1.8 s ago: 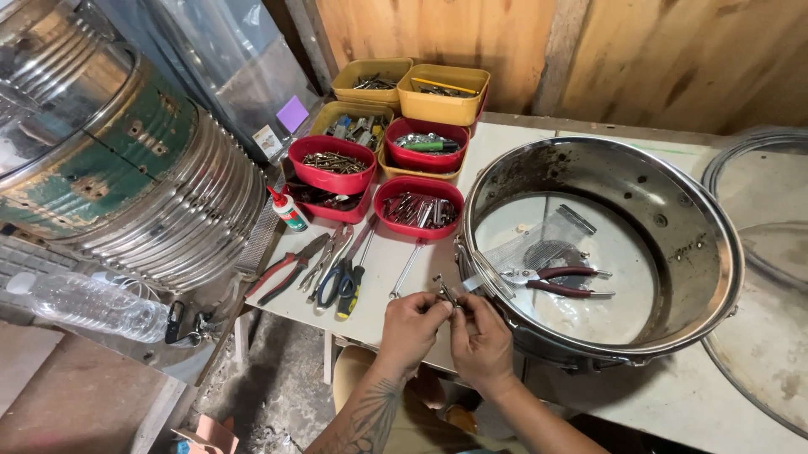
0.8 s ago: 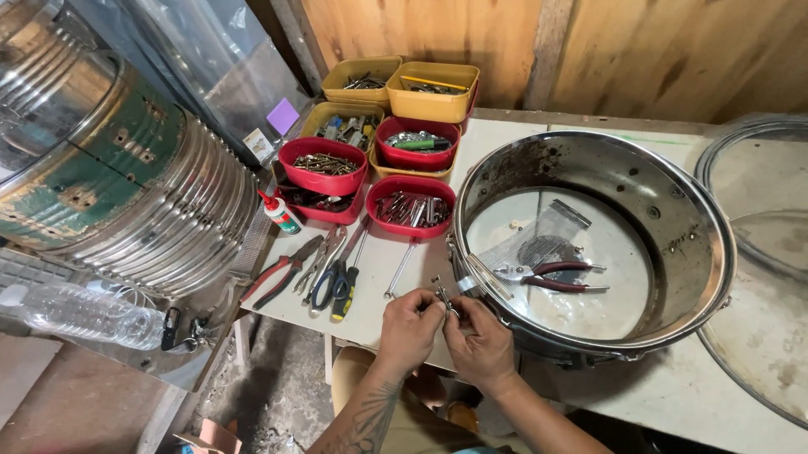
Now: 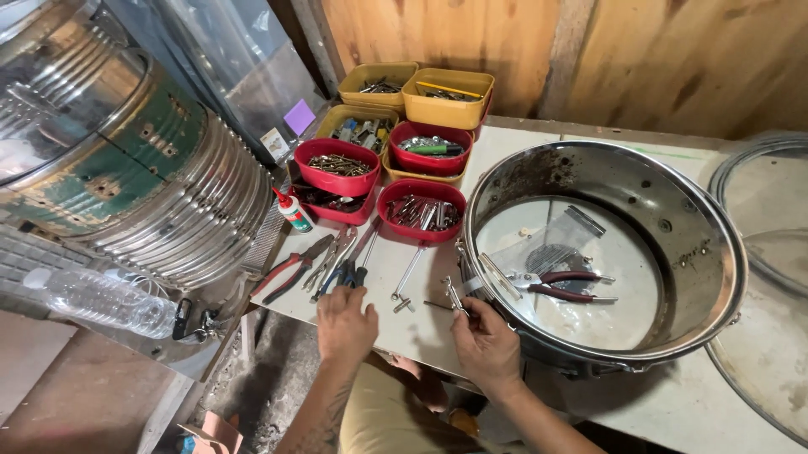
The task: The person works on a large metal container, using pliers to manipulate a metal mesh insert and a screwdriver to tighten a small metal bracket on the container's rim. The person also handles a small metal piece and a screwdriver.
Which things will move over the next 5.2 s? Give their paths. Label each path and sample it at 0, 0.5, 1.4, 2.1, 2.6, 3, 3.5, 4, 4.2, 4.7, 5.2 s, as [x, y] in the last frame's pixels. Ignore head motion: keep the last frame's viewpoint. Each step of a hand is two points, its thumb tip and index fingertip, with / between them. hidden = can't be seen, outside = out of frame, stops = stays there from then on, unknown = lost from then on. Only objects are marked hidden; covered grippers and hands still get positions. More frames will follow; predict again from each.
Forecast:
screwdriver with black and yellow handle: [360, 271] [354, 275] [336, 330] [338, 333] [339, 341] [342, 356] [345, 357] [298, 353] [383, 323] [439, 336] [433, 320]
small chrome bracket: [453, 296] [453, 295] [452, 298] [452, 299] [453, 299] [451, 300] [453, 297] [453, 298] [453, 297] [464, 325] [467, 309]
left hand: [371, 307]/[364, 289] [352, 307]/[333, 296] [282, 338]/[290, 326] [286, 334]/[301, 343] [307, 373]/[309, 338] [300, 377]/[300, 354] [318, 394]/[312, 377] [286, 359]/[269, 331] [411, 319]/[407, 312] [456, 329]/[460, 311] [460, 318]/[460, 305]
right hand: [459, 315]/[463, 301] [459, 314]/[462, 301] [459, 317]/[463, 303] [459, 318]/[462, 304] [462, 318]/[464, 302] [459, 322]/[463, 304] [461, 318]/[463, 301] [457, 317]/[462, 303] [458, 318]/[461, 304] [459, 332]/[454, 325] [480, 320]/[466, 317]

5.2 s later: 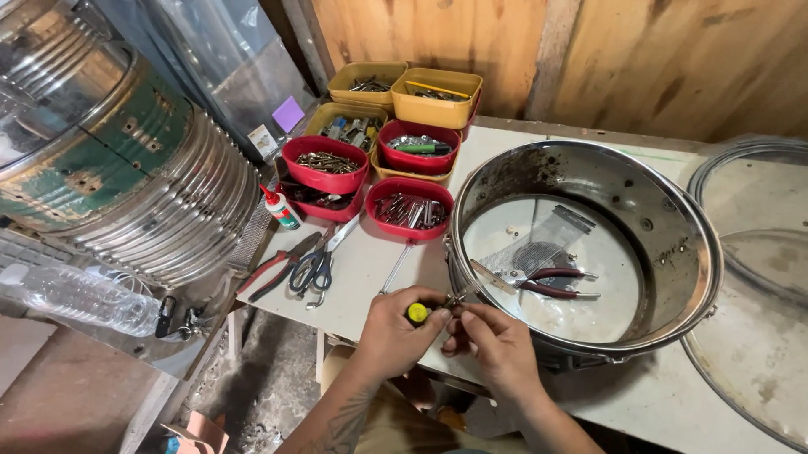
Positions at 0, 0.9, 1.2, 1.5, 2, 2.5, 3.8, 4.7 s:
screwdriver with black and yellow handle: [417, 313] [433, 329] [420, 336] [386, 338] [302, 287] [434, 343] [450, 353] [451, 363]
small chrome bracket: [452, 304] [473, 311] [446, 323] [433, 320] [490, 296] [589, 276] [596, 284] [594, 288]
left hand: [444, 313]/[445, 300] [460, 321]/[457, 303] [441, 331]/[442, 312] [404, 326]/[397, 302] [282, 324]/[257, 308] [410, 364]/[392, 350] [433, 378]/[414, 379] [425, 374]/[421, 363]
right hand: [464, 314]/[451, 312] [491, 312]/[467, 323] [453, 326]/[448, 320] [444, 327]/[440, 317] [499, 315]/[504, 299] [599, 298]/[606, 284] [612, 310]/[614, 296] [609, 309]/[605, 297]

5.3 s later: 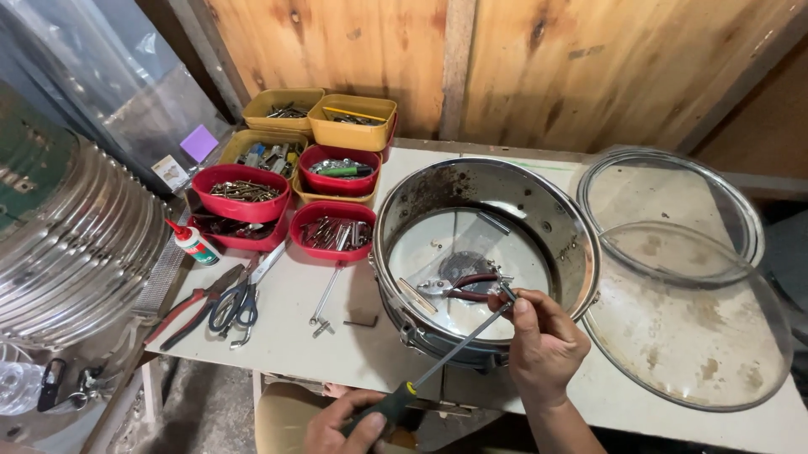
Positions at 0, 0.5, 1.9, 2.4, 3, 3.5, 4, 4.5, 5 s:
screwdriver with black and yellow handle: [403, 393] [362, 381] [351, 355] [327, 358] [382, 342] [388, 348] [391, 348] [394, 348] [401, 354]
small chrome bracket: [505, 289] [520, 287] [409, 349] [433, 325] [424, 345] [422, 352] [421, 358] [429, 342] [434, 335]
left hand: [381, 412]/[388, 402] [340, 398]/[363, 401] [403, 372]/[384, 334] [350, 373]/[349, 369] [422, 361]/[408, 319] [426, 369]/[414, 333] [427, 374]/[415, 343] [417, 350]/[415, 347] [429, 358]/[424, 334]
right hand: [519, 303]/[517, 294] [534, 298]/[532, 288] [432, 359]/[423, 349] [448, 341]/[448, 328] [444, 364]/[445, 346] [445, 358]/[438, 350] [443, 362]/[435, 358] [443, 352]/[442, 338] [443, 342]/[441, 331]

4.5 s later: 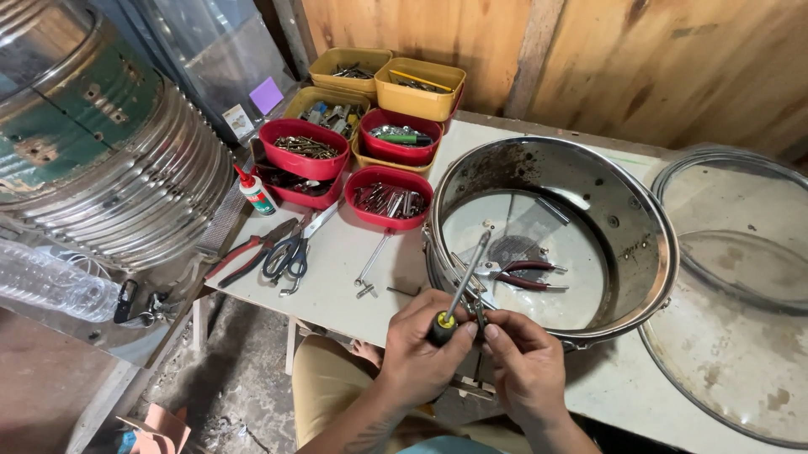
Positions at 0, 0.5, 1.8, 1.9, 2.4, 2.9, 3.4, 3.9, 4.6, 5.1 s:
screwdriver with black and yellow handle: [447, 318] [453, 325] [517, 234] [520, 227] [530, 209] [528, 211] [531, 213] [534, 216] stops
small chrome bracket: [480, 318] [485, 312] [555, 234] [558, 228] [574, 212] [579, 217] [582, 218] [583, 219] [586, 224] [587, 225]
left hand: [471, 324]/[469, 320] [482, 333]/[479, 309] [548, 250]/[543, 242] [551, 243]/[548, 237] [568, 230]/[558, 224] [570, 232]/[564, 227] [574, 235]/[566, 230] [576, 236]/[571, 231] [574, 237]/[568, 238] [574, 238]/[568, 238]
right hand: [490, 331]/[490, 317] [491, 321]/[490, 310] [557, 255]/[556, 247] [561, 249]/[560, 242] [575, 227]/[577, 222] [572, 235]/[577, 225] [587, 229]/[587, 225] [589, 232]/[589, 228] [588, 236]/[592, 232] [591, 232]/[591, 237]

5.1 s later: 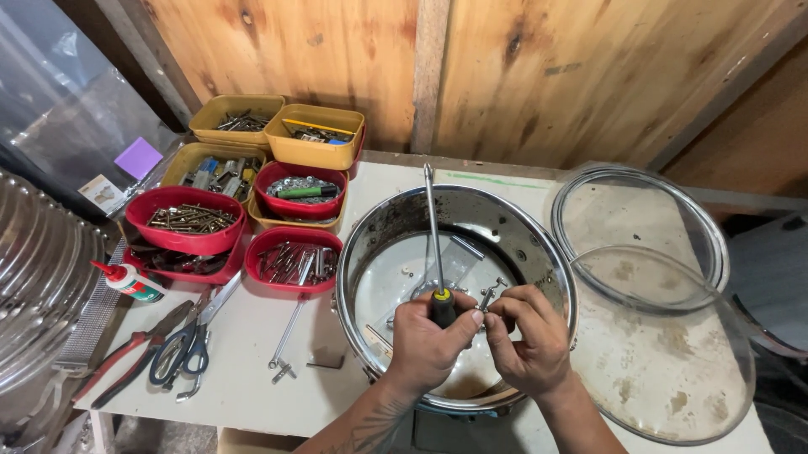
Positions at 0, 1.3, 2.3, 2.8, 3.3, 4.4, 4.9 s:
screwdriver with black and yellow handle: [442, 291] [435, 292] [437, 302] [460, 343] outside outside outside
small chrome bracket: [487, 299] [485, 296] [485, 300] [496, 311] [527, 296] [519, 313] [513, 315]
left hand: [478, 312]/[473, 310] [471, 303]/[469, 301] [486, 313]/[481, 312] [480, 330]/[477, 321] [394, 437]/[394, 395] [401, 446]/[399, 402] [393, 439]/[393, 408]
right hand: [490, 313]/[492, 313] [500, 308]/[491, 315] [482, 329]/[495, 299] [505, 325]/[507, 313] [539, 314]/[539, 304] [529, 331]/[530, 318] [524, 333]/[525, 321]

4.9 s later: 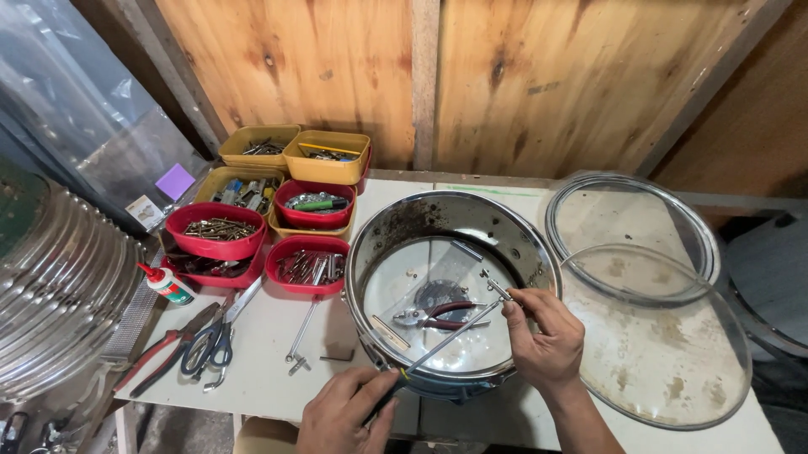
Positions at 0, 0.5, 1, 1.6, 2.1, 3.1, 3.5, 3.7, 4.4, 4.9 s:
screwdriver with black and yellow handle: [399, 380] [402, 381] [425, 400] [426, 412] [329, 349] [262, 356] stops
small chrome bracket: [497, 289] [498, 289] [506, 292] [507, 297] [491, 291] [477, 294] [471, 301] [474, 302] stops
left hand: [395, 401]/[394, 373] [401, 407]/[389, 393] [414, 426]/[401, 402] [401, 411]/[418, 419] [333, 356]/[341, 341] [299, 352]/[289, 342] [474, 316]/[475, 312] [475, 315]/[480, 318] [474, 317]/[478, 314] [475, 318]/[479, 312]
right hand: [506, 302]/[508, 294] [508, 302]/[510, 294] [518, 306]/[520, 296] [520, 313]/[522, 302] [502, 306]/[500, 295] [488, 310]/[488, 300] [482, 316]/[483, 305] [485, 319]/[487, 307] [483, 304]/[481, 312] [486, 304]/[482, 309]

